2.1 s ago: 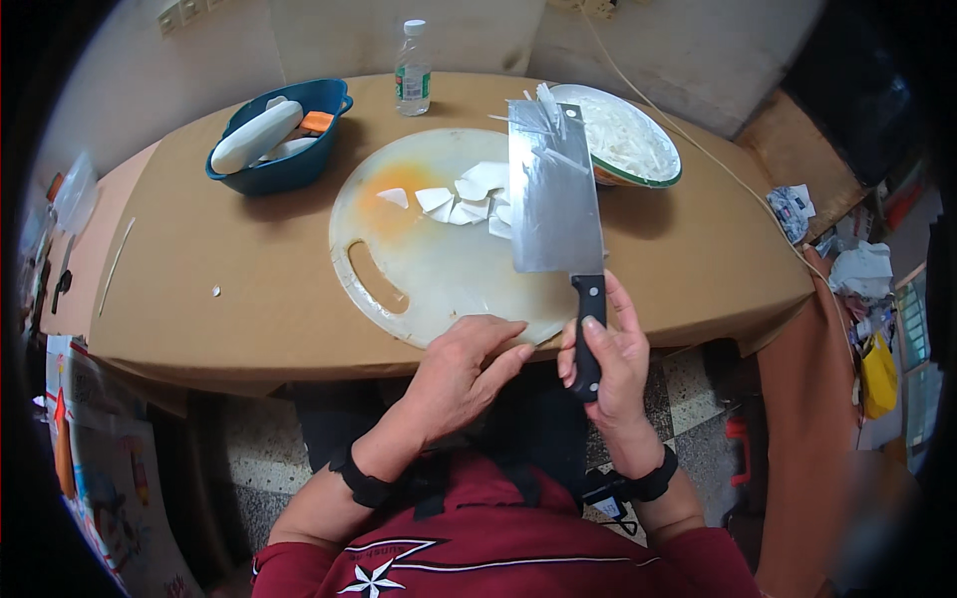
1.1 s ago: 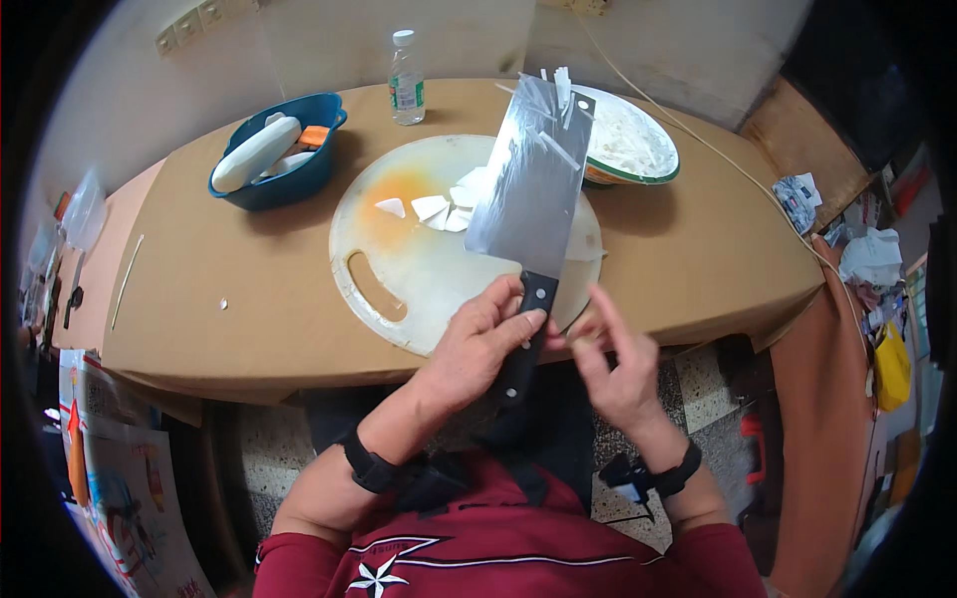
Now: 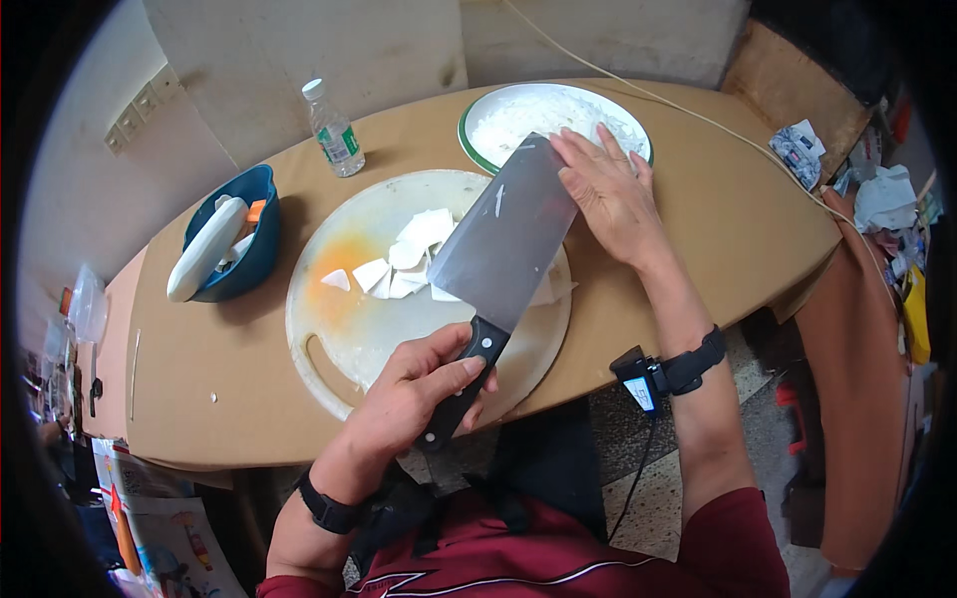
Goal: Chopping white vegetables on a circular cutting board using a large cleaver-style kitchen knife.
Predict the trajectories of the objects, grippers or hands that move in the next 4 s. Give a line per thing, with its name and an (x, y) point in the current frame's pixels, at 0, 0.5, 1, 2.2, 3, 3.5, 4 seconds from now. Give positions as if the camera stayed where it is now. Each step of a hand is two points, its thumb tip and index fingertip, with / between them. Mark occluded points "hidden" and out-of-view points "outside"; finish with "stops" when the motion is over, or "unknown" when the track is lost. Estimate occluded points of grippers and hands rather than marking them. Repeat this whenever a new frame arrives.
steel cleaver with black handle: (499, 259) (489, 248) (493, 271) (459, 227) (472, 253) (419, 244) (379, 266)
left hand: (481, 361)/(495, 356) (473, 349)/(489, 342) (478, 375)/(494, 371) (406, 331)/(405, 259) (397, 341)/(412, 276) (369, 357)/(358, 286) (373, 393)/(343, 332)
right hand: (558, 180)/(557, 141) (543, 200)/(541, 145) (522, 217)/(515, 164) (484, 283)/(478, 193) (534, 187)/(551, 132) (558, 194)/(573, 139) (578, 210)/(574, 179)

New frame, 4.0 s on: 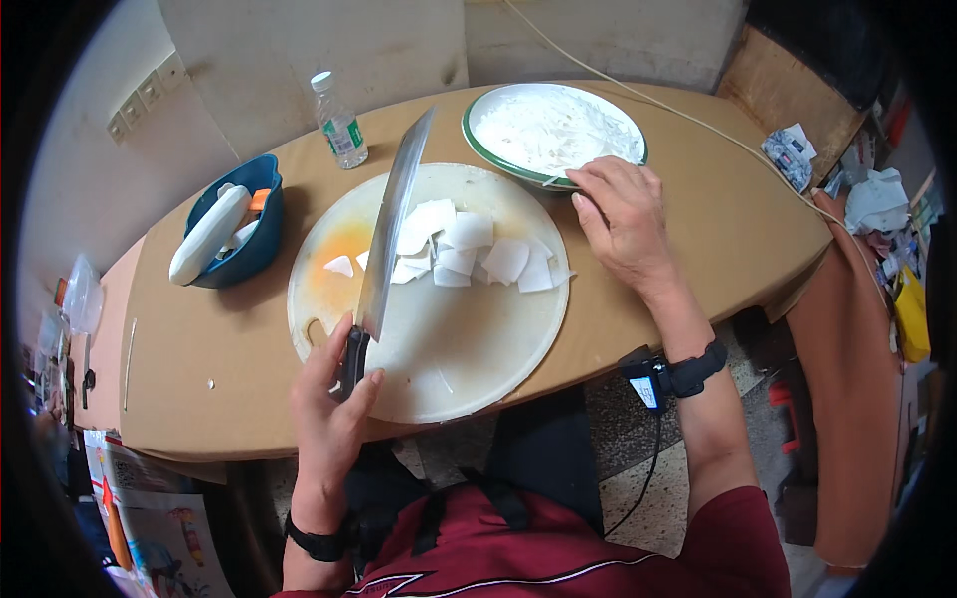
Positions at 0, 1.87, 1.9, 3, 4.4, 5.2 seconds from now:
steel cleaver with black handle: (384, 251) (373, 273) (374, 274) (370, 270) stops
left hand: (375, 377)/(347, 315) (381, 405)/(356, 347) stops
right hand: (578, 202)/(574, 172) (591, 186)/(602, 146) (588, 188)/(598, 146) (615, 250)/(620, 249) (614, 258)/(616, 254) (611, 240)/(610, 234)

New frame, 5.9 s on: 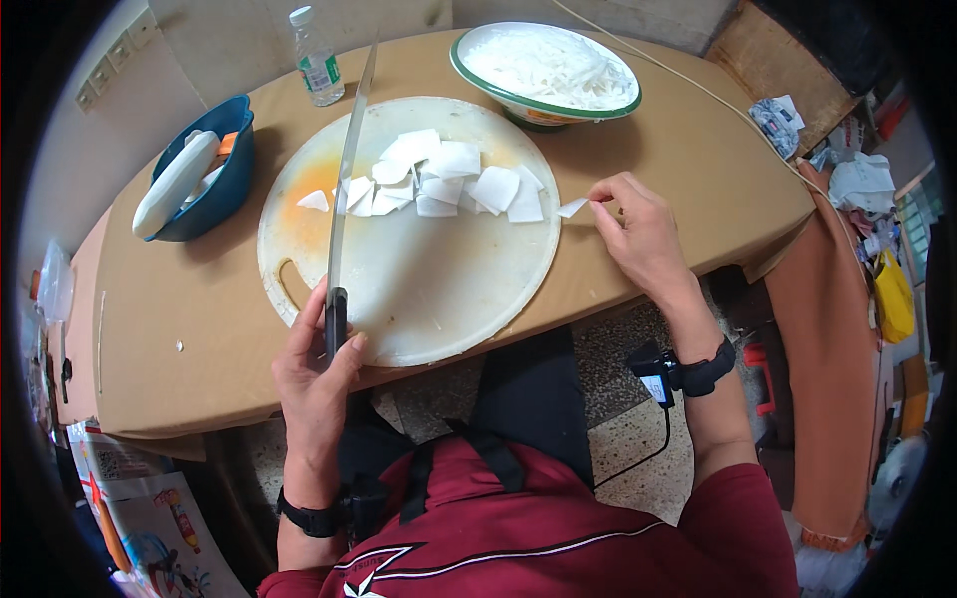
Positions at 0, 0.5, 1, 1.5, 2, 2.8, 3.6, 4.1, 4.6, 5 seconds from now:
steel cleaver with black handle: (342, 202) (342, 202) (455, 251) (538, 262) (616, 230) (521, 257) (508, 263) (481, 253) (418, 229) (467, 247)
thin translucent radish slice: (573, 208) (479, 271) (477, 270) (474, 269) (472, 268) (476, 270) stops
left hand: (361, 342)/(329, 283) (365, 338)/(332, 279) (469, 386)/(469, 319) (535, 411)/(511, 318) (499, 337)/(497, 282) (495, 333)/(480, 286) unknown
right hand: (594, 206)/(595, 199) (507, 275)/(495, 256) (488, 382)/(464, 327) (533, 364)/(534, 319) (643, 337)/(639, 297) (633, 346)/(618, 289) (633, 324)/(594, 274) (604, 308)/(555, 256) (525, 270)/(479, 219) (592, 299)/(545, 247)

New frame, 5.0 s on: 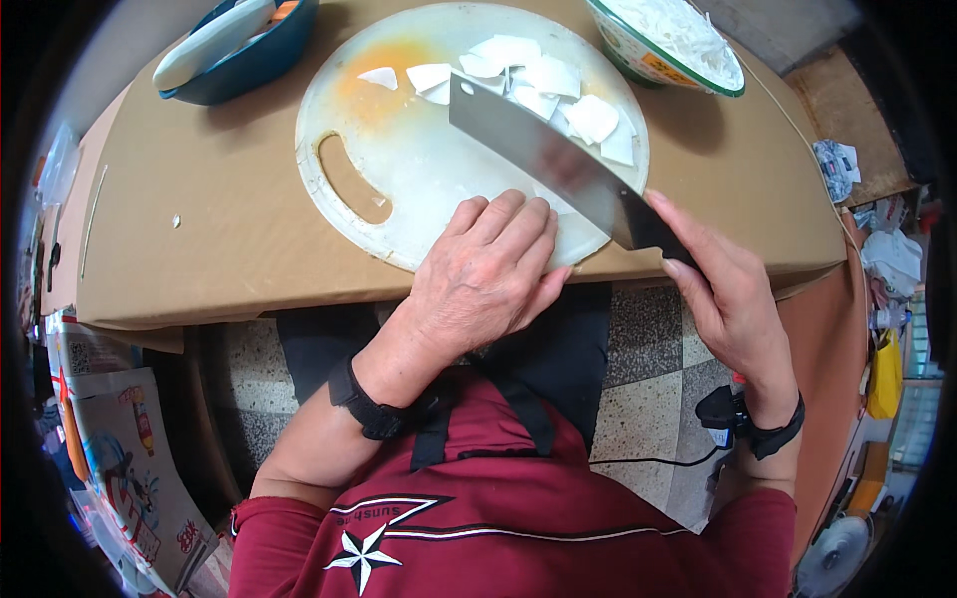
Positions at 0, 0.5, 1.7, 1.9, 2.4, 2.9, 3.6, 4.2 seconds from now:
steel cleaver with black handle: (561, 164) (545, 175) (551, 169) (549, 169) (501, 117) (539, 158) (533, 163) (519, 105)
right hand: (674, 261)/(653, 190) (667, 269)/(637, 200) (665, 263)/(641, 192) (663, 262)/(637, 190) (593, 192)/(570, 116) (648, 253)/(628, 180) (650, 252)/(621, 180) (607, 184)/(592, 106)

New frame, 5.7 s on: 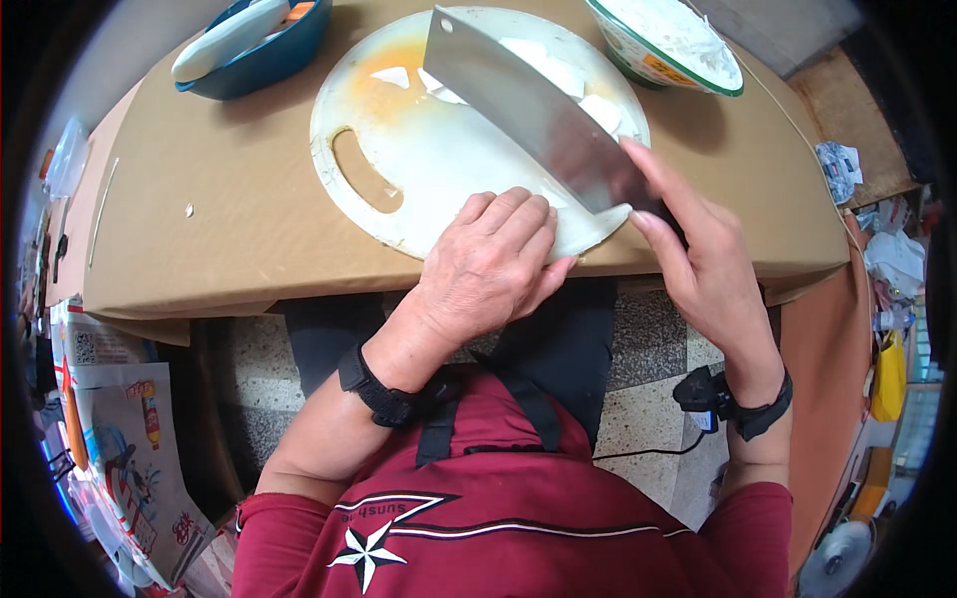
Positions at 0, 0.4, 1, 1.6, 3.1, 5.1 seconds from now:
steel cleaver with black handle: (544, 127) (551, 156) (512, 133) (538, 147) (546, 152) (535, 159)
right hand: (643, 213)/(626, 136) (654, 248)/(634, 175) (602, 203)/(575, 132) (638, 237)/(620, 160) (639, 242)/(626, 164) (637, 245)/(615, 171)

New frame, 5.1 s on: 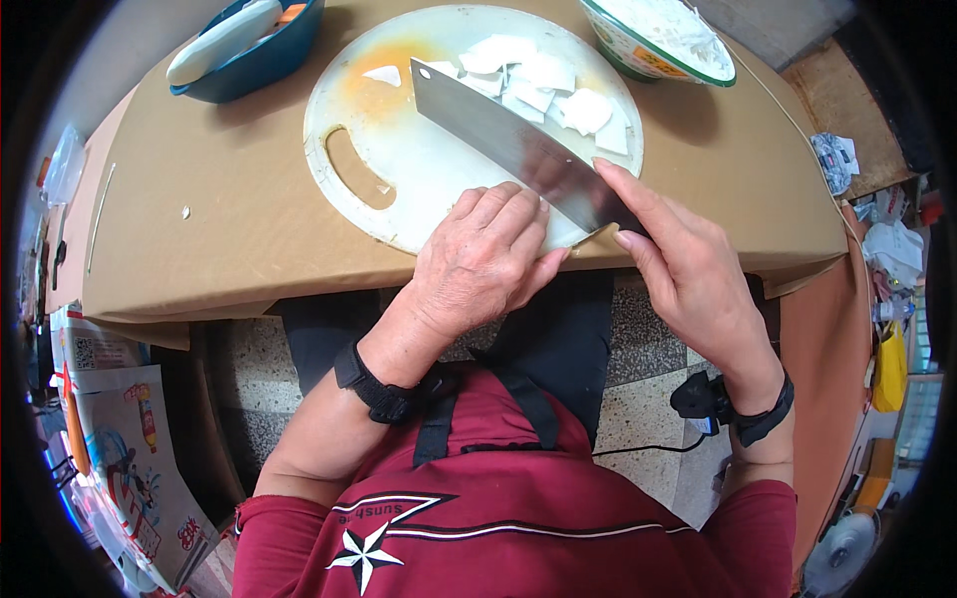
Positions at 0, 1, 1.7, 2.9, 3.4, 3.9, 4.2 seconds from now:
steel cleaver with black handle: (523, 152) (522, 108) (557, 137) (529, 152) (524, 151) (519, 105) (589, 99)
right hand: (630, 236)/(604, 162) (605, 185)/(589, 114) (647, 227)/(637, 154) (629, 234)/(609, 161) (623, 220)/(598, 149) (593, 177)/(582, 111) (630, 190)/(636, 133)

